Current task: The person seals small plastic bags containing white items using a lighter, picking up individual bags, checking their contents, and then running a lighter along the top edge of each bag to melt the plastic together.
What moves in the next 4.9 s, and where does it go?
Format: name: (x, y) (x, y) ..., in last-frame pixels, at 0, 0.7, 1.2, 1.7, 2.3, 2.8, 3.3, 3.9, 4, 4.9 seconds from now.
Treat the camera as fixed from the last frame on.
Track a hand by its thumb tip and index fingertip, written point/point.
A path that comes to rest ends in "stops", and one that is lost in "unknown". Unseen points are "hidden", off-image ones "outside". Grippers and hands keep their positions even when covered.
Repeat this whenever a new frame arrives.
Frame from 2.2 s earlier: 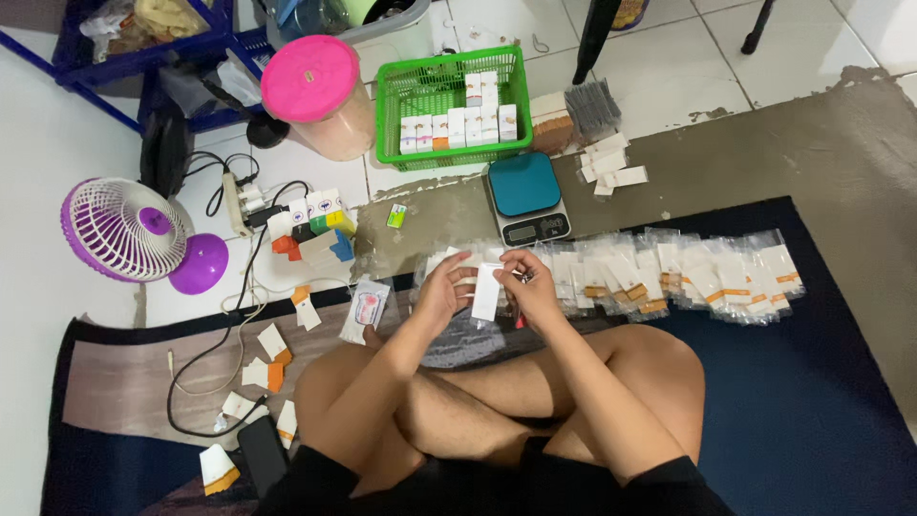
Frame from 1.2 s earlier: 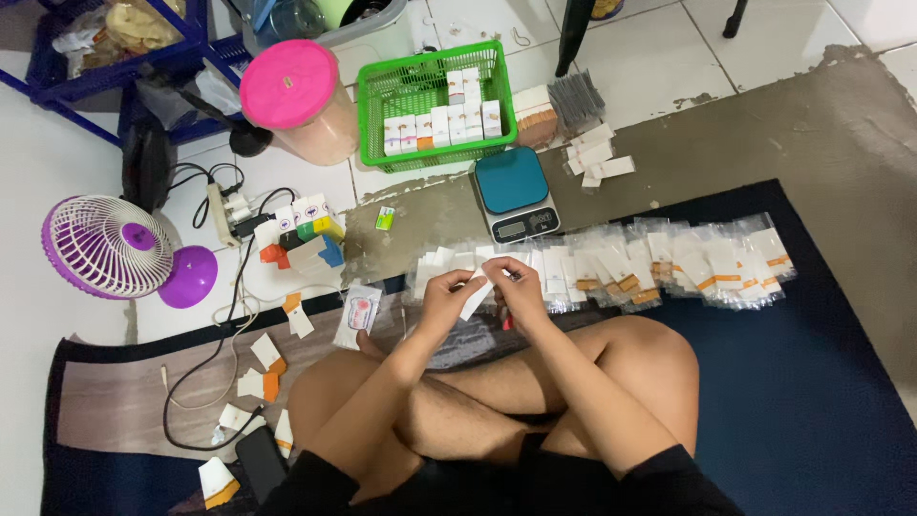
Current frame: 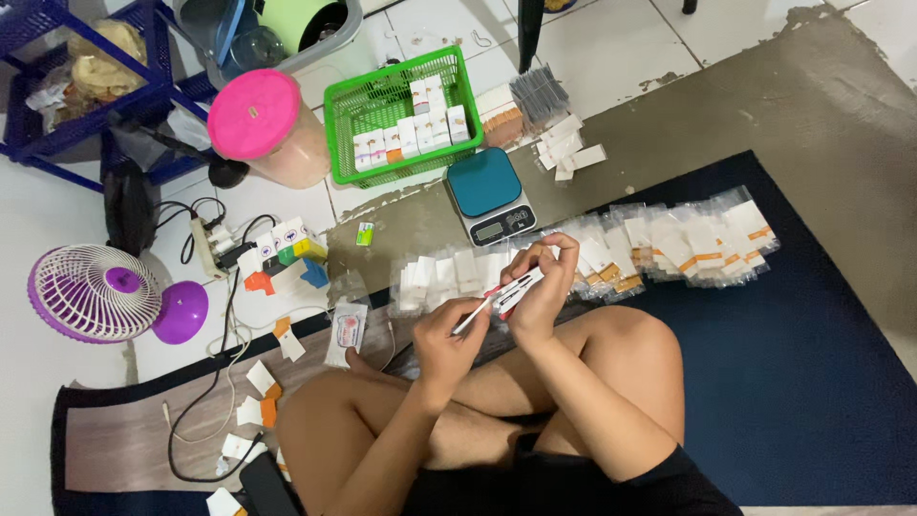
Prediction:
small metal stapler with red tip: (516, 291) (518, 279) (484, 325) (502, 306) (516, 282) (517, 288) (509, 295) (497, 305) stops
clear plastic bag with white card: (471, 315) (500, 307) (441, 288) (478, 274) (596, 169) stops
clear plastic bag with white card: hidden hidden hidden hidden (426, 275) (429, 275) (461, 288) (453, 289) (450, 287) (458, 279)
left hand: (485, 306)/(483, 308) (501, 311)/(493, 310) (439, 287)/(420, 268) (444, 282)/(445, 279) (438, 281)/(420, 287) (446, 291)/(443, 291) (456, 287)/(457, 283) (442, 288)/(440, 280) (438, 283)/(428, 273) (435, 280)/(437, 278)
right hand: (543, 256)/(550, 242) (536, 240)/(535, 234) (447, 304)/(448, 297) (473, 281)/(481, 292) (508, 243)/(505, 245) (505, 249)/(503, 247) (461, 289)/(459, 272) (467, 281)/(468, 273) (464, 279)/(464, 272) (462, 272)/(464, 265)

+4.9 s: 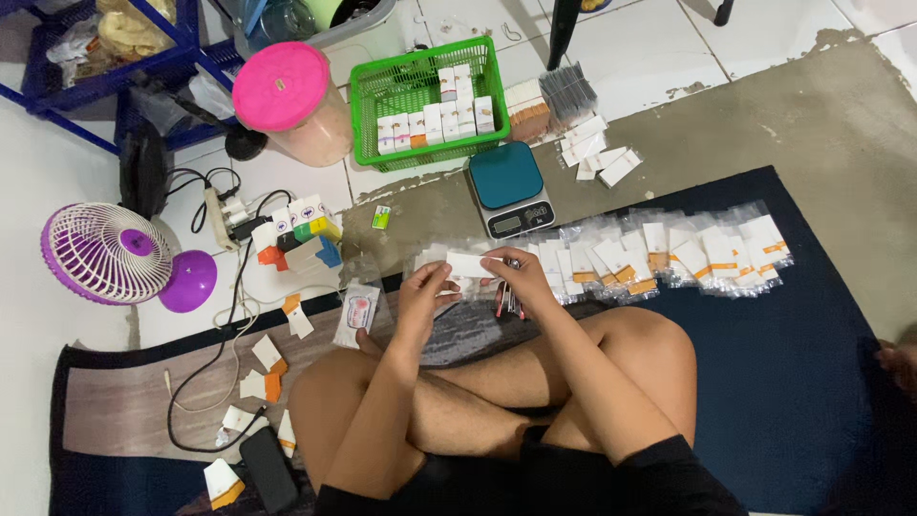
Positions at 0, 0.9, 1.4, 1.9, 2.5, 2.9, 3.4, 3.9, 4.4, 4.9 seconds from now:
small metal stapler with red tip: (506, 295) (505, 299) (510, 300) (514, 297) (508, 297) (512, 301) (518, 301) (518, 305) (501, 302) (492, 310)
clear plastic bag with white card: (471, 267) (469, 280) (470, 278) (474, 272) (469, 280) (466, 283) (467, 285) (470, 295) (460, 278) (454, 275)
left hand: (448, 266)/(450, 265) (458, 273)/(456, 271) (456, 272)/(452, 267) (449, 275)/(448, 274) (448, 278)/(448, 277) (456, 274)/(453, 274) (454, 279)/(451, 272) (451, 289)/(460, 286) (449, 271)/(431, 259) (460, 274)/(457, 285)
right hand: (478, 259)/(480, 253) (477, 265)/(479, 263) (475, 273)/(476, 263) (482, 266)/(484, 256) (478, 264)/(480, 258) (473, 269)/(473, 264) (482, 275)/(474, 261) (491, 279)/(478, 272) (473, 279)/(472, 261) (466, 283)/(465, 279)

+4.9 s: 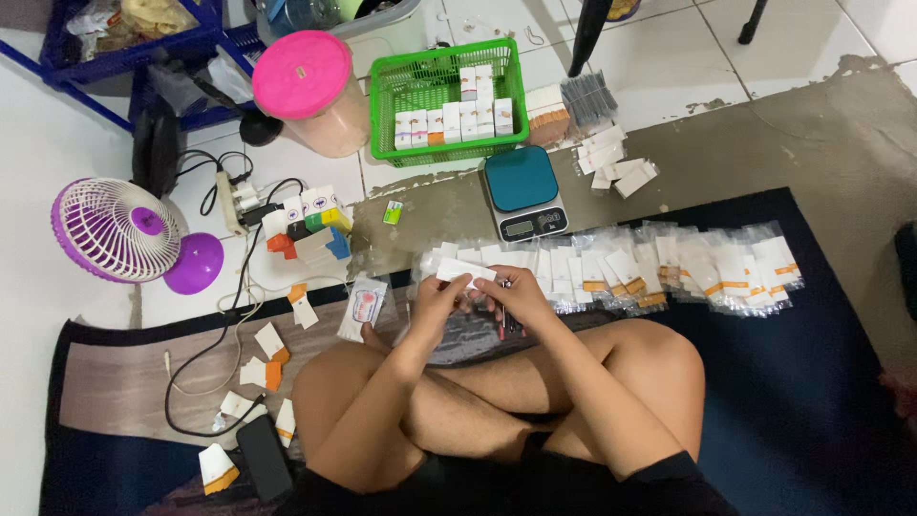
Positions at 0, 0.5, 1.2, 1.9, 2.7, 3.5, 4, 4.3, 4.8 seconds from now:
small metal stapler with red tip: (502, 311) (496, 316) (498, 313) (501, 313) (514, 286) stops
clear plastic bag with white card: (466, 274) (452, 277) (456, 263) (452, 262) (475, 309) (478, 312) (481, 298) (476, 293) (475, 294)
left hand: (472, 273)/(467, 284) (477, 266)/(472, 266) (440, 256)/(438, 265) (428, 251)/(426, 255) (473, 288)/(471, 283) (471, 285)/(472, 282) (482, 286)/(473, 277) (481, 280)/(476, 275) (478, 279)/(476, 276)
right hand: (478, 282)/(476, 279) (474, 286)/(473, 285) (476, 274)/(475, 281) (469, 291)/(473, 278) (482, 287)/(479, 278) (482, 287)/(481, 279) (487, 274)/(496, 266) (486, 273)/(494, 267) (486, 272)/(490, 271)

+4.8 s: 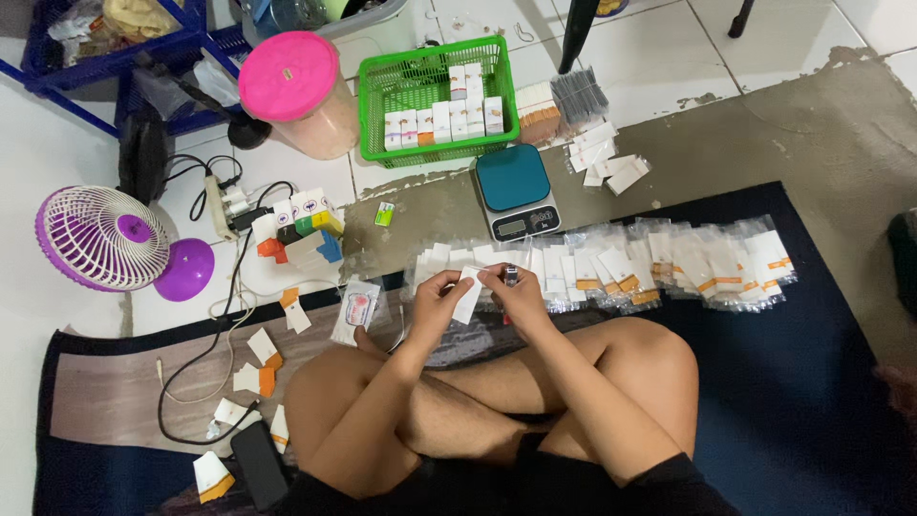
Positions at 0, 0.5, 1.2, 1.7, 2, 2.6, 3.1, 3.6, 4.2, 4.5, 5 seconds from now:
small metal stapler with red tip: (509, 287) (506, 294) (524, 291) (525, 291) (526, 289) (501, 308) (552, 263) (556, 272) (517, 293) (509, 304) (519, 285)
clear plastic bag with white card: (468, 295) (471, 303) (485, 305) (495, 307) (502, 306) (458, 278) (557, 193) (647, 174) stops
clear plastic bag with white card: hidden hidden hidden hidden hidden hidden (441, 265) (441, 265) (461, 247) (499, 269) (479, 261)
left hand: (471, 279)/(469, 276) (476, 281)/(474, 281) (493, 293)/(496, 299) (503, 302)/(503, 307) (507, 306)/(505, 302) (456, 274)/(456, 272) (440, 268)/(434, 266) (468, 276)/(445, 279) (461, 257)/(457, 256) (497, 274)/(495, 270) (457, 270)/(456, 261)
right hand: (480, 273)/(483, 272) (476, 274)/(476, 268) (549, 257)/(532, 277) (551, 256)/(535, 275) (550, 248)/(538, 274) (471, 294)/(473, 288) (547, 227)/(538, 234) (549, 236)/(548, 235) (482, 278)/(487, 276) (493, 275)/(483, 294) (496, 258)/(503, 258)

